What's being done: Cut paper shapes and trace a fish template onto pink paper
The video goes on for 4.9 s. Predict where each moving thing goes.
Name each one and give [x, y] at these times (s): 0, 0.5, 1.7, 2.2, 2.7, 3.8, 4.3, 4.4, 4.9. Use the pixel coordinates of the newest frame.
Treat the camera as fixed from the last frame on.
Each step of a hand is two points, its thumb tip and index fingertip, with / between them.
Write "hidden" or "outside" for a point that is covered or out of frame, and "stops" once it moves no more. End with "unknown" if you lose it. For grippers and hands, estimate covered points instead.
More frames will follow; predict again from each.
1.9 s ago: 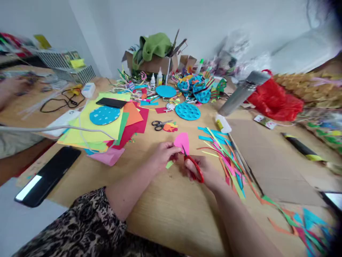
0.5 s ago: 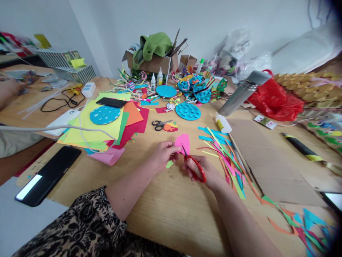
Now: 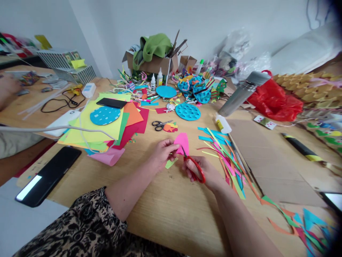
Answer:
left hand: [182, 146]/[176, 148] [181, 147]/[178, 146] [183, 147]/[182, 146] [184, 149]/[182, 150] stops
right hand: [182, 161]/[187, 172] [188, 157]/[186, 169] [189, 157]/[183, 168] [188, 157]/[183, 169] [189, 158]/[184, 170] [188, 157]/[184, 170] [188, 159]/[185, 171] stops

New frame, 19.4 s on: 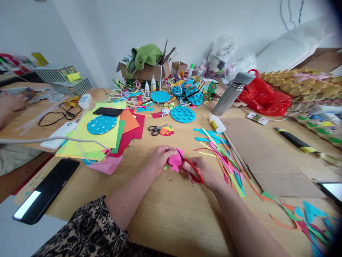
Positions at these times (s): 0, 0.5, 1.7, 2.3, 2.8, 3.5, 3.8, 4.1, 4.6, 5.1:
red-handled scissors: [190, 164] [189, 164] [190, 165] [190, 165] [189, 165] [186, 156] [191, 157] [199, 154] [208, 154] [207, 155]
pink paper fish shape: [175, 161] [175, 160] [173, 161] [172, 161] [171, 160] [166, 149] [175, 152] [180, 154] [168, 137] [168, 134]
pink paper offcut with a hole: hidden hidden hidden hidden hidden [174, 161] [172, 162] [184, 160] [174, 156] [174, 156]
left hand: [179, 152]/[176, 154] [180, 152]/[177, 154] [180, 153]/[178, 156] [180, 153]/[178, 156] [179, 153]/[177, 156] [169, 142]/[168, 142] [178, 147]/[178, 147] [182, 153]/[177, 154] [167, 136]/[163, 139] [166, 132]/[163, 133]
right hand: [179, 165]/[184, 173] [179, 165]/[186, 173] [181, 163]/[183, 173] [181, 163]/[183, 173] [181, 165]/[185, 174] [185, 160]/[185, 159] [177, 158]/[185, 159] [187, 152]/[192, 154] [200, 149]/[202, 152] [199, 150]/[200, 151]

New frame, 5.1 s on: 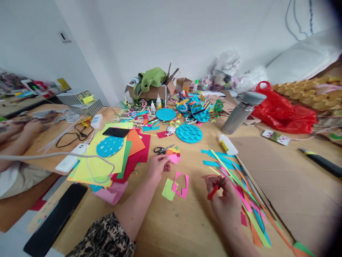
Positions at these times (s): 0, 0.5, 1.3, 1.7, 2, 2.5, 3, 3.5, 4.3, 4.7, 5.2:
red-handled scissors: [216, 188] [215, 187] [213, 188] [187, 199] [198, 187] [203, 186] [203, 191] [211, 189] [204, 192] [203, 195] [198, 197]
pink paper offcut with a hole: [181, 185] [181, 185] [181, 185] [180, 184] [189, 185] [193, 195] stops
small light green paper piece: [169, 189] [169, 189] [169, 189] [171, 190] [171, 189] [169, 190] [186, 184] [191, 184] [187, 186] [183, 187] [180, 185]
left hand: [171, 156]/[168, 156] [173, 170]/[179, 165] [169, 167]/[175, 161] [168, 181]/[174, 173] [167, 190]/[174, 183] [165, 184]/[166, 185] [186, 186]/[179, 183] [185, 183]/[182, 186] [184, 184]/[180, 189] [189, 194]/[186, 191] [185, 190]/[183, 189]
right hand: [207, 181]/[209, 182] [206, 180]/[208, 183] [204, 181]/[207, 185] [187, 199]/[189, 203] [197, 188]/[200, 196] [202, 186]/[205, 193] [193, 187]/[197, 188] [203, 182]/[205, 186] [197, 186]/[200, 191] [193, 188]/[198, 193] [189, 190]/[193, 195]

